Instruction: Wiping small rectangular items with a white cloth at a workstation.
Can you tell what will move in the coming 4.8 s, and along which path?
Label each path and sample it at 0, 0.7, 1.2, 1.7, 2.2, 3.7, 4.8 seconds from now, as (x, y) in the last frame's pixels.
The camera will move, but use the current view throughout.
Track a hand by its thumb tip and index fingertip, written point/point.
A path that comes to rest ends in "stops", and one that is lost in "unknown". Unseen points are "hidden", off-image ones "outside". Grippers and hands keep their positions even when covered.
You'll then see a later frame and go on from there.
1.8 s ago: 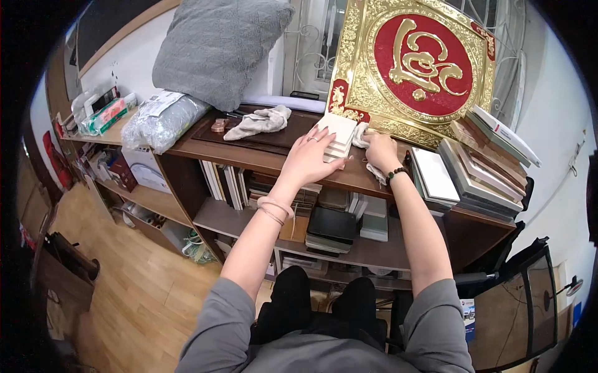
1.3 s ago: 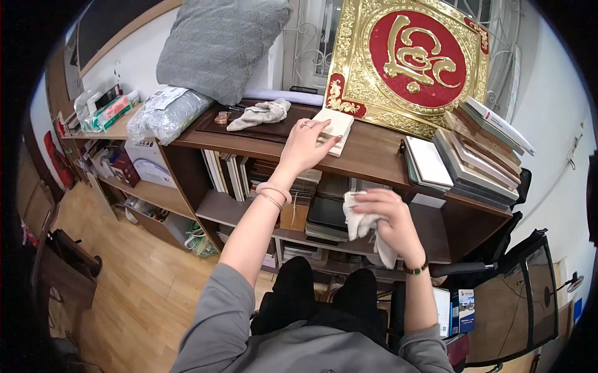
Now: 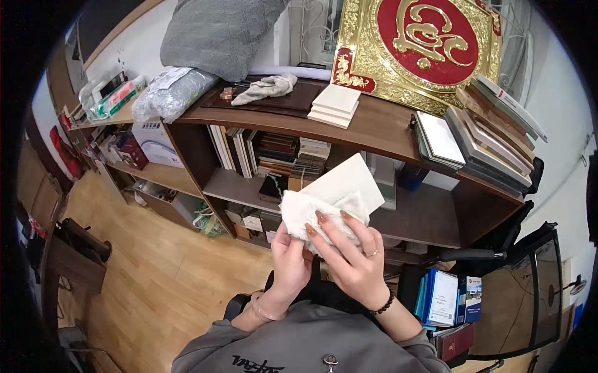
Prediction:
white cleaning cloth: (313, 214) (311, 217) (388, 278) (376, 276) (319, 231) (394, 190) (409, 208)
cream rectangular tile: (342, 192) (351, 203) (365, 221) (344, 219) (342, 209) (332, 246) (309, 220)
left hand: (300, 225)/(305, 209) (305, 237)/(309, 223) (322, 239)/(350, 236) (308, 226)/(323, 211) (306, 239)/(320, 221) (313, 237)/(332, 231) (278, 224)/(294, 214)
right hand: (342, 251)/(320, 233) (335, 253)/(319, 230) (401, 228)/(375, 218) (375, 224)/(372, 215) (337, 257)/(322, 232) (426, 198)/(420, 182) (399, 224)/(407, 199)

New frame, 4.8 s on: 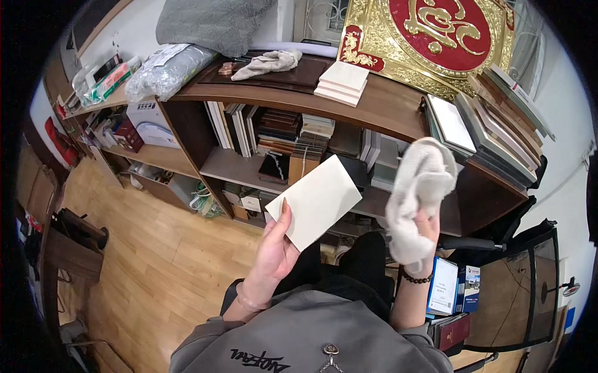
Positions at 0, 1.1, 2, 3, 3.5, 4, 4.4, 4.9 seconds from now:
white cleaning cloth: (419, 194) (312, 220) (331, 221) (349, 207) (356, 264) (352, 263) (354, 202) (379, 265)
cream rectangular tile: (314, 202) (334, 195) (319, 198) (330, 201) (346, 206) (345, 200) (338, 215) (392, 191)
left hand: (281, 206)/(298, 196) (293, 221)/(308, 205) (285, 219)/(301, 200) (330, 242)/(325, 207) (346, 263)/(351, 215) (308, 223)/(320, 207) (318, 233)/(324, 217) (384, 202)/(391, 190)
right hand: (408, 210)/(417, 185) (333, 232)/(331, 203) (339, 244)/(340, 213) (349, 214)/(364, 181) (362, 222)/(352, 205) (367, 221)/(367, 204) (361, 227)/(359, 195) (383, 259)/(389, 247)

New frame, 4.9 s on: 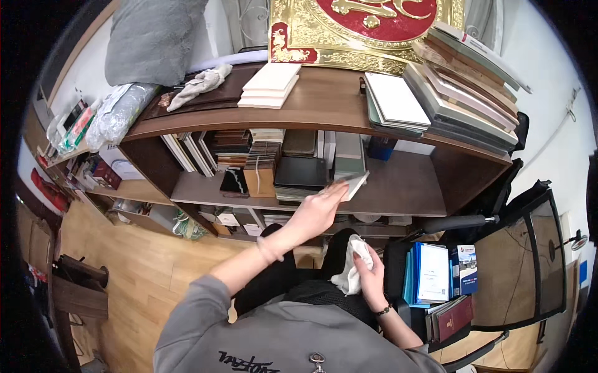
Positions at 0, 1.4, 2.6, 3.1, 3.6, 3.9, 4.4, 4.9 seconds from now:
white cleaning cloth: (353, 265) (357, 265) (358, 266) (369, 244) (280, 234) (269, 237) (320, 199) (281, 243)
cream rectangular tile: (272, 78) (272, 78) (272, 78) (272, 176) (296, 210) (297, 206) (290, 223) (297, 209)
left hand: (341, 200)/(346, 185) (353, 154)/(353, 151) (279, 124)/(270, 96) (243, 205)/(241, 205) (263, 237)/(270, 220) (259, 237)/(264, 221) (269, 247)/(272, 228) (275, 245)/(277, 228)
right hand: (356, 258)/(362, 244) (357, 263)/(361, 249) (363, 254)/(361, 249) (381, 241)/(389, 221) (302, 237)/(296, 211) (280, 256)/(268, 234) (308, 229)/(313, 201) (295, 241)/(293, 214)

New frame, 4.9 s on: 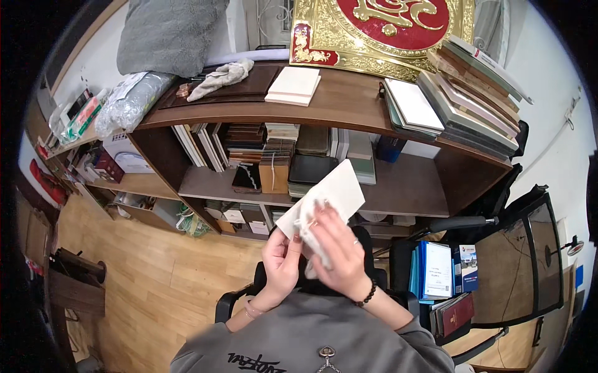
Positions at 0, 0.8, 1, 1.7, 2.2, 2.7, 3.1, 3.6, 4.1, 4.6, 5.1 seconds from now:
white cleaning cloth: (310, 233) (342, 272) (354, 249) (299, 226) (349, 192) (313, 225) (307, 239) (331, 216) (344, 207) (364, 217) (334, 261)
cream rectangular tile: (324, 200) (350, 208) (323, 210) (327, 202) (316, 215) (325, 205) (317, 201) (312, 209) (311, 209) (324, 220) (320, 211)
left hand: (302, 236)/(303, 219) (303, 238)/(305, 208) (290, 220)/(304, 207) (283, 226)/(301, 211) (281, 228)/(298, 211) (280, 232)/(295, 216) (277, 226)/(293, 213) (277, 226)/(293, 210) (278, 229)/(291, 212) (296, 229)/(306, 216) (309, 235)/(304, 221)
right hand: (322, 231)/(324, 205) (365, 227)/(358, 208) (373, 222)/(381, 205) (316, 245)/(305, 221) (332, 228)/(323, 204) (325, 243)/(317, 219) (315, 252)/(305, 233) (335, 237)/(331, 209) (343, 230)/(340, 201) (367, 214)/(374, 192) (351, 226)/(349, 212)

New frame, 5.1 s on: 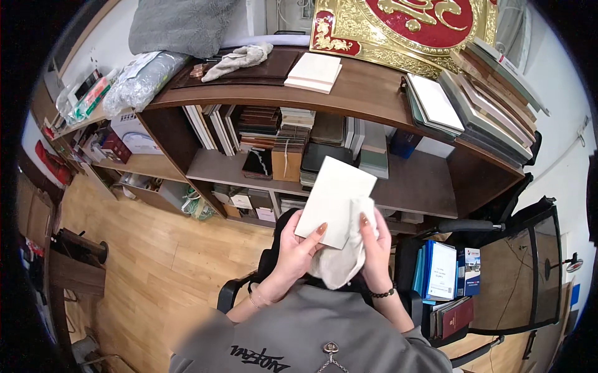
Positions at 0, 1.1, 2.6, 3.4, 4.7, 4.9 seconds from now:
white cleaning cloth: (346, 254) (338, 230) (320, 232) (315, 236) (347, 226) (369, 251)
left hand: (323, 226)/(318, 211) (316, 228)/(326, 219) (309, 232)/(312, 229) (304, 233)/(308, 234) (337, 230)/(334, 221) (366, 270)/(377, 244)
right hand: (365, 220)/(364, 205) (341, 240)/(330, 220) (387, 147)/(389, 148) (376, 152)/(382, 146) (363, 213)/(349, 206) (360, 209)/(346, 202)

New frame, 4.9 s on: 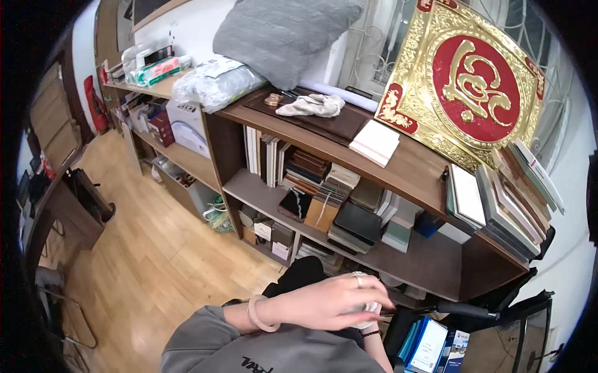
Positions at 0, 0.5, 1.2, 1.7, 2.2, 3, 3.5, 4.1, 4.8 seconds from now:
white cleaning cloth: (368, 312) (351, 303) (347, 304) (347, 293) (347, 296) (347, 304) (345, 302) (357, 285) (326, 267)
cream rectangular tile: (377, 140) (377, 140) (377, 140) (377, 140) (377, 140) (377, 140) (370, 152) (342, 230) (349, 231)
right hand: (372, 272)/(361, 263) (363, 292)/(355, 288) (358, 292)/(350, 289) (359, 292)/(350, 290) (360, 292)/(350, 290) (359, 292)/(350, 289) (363, 289)/(351, 286) (355, 290)/(377, 265) (333, 275)/(331, 252)

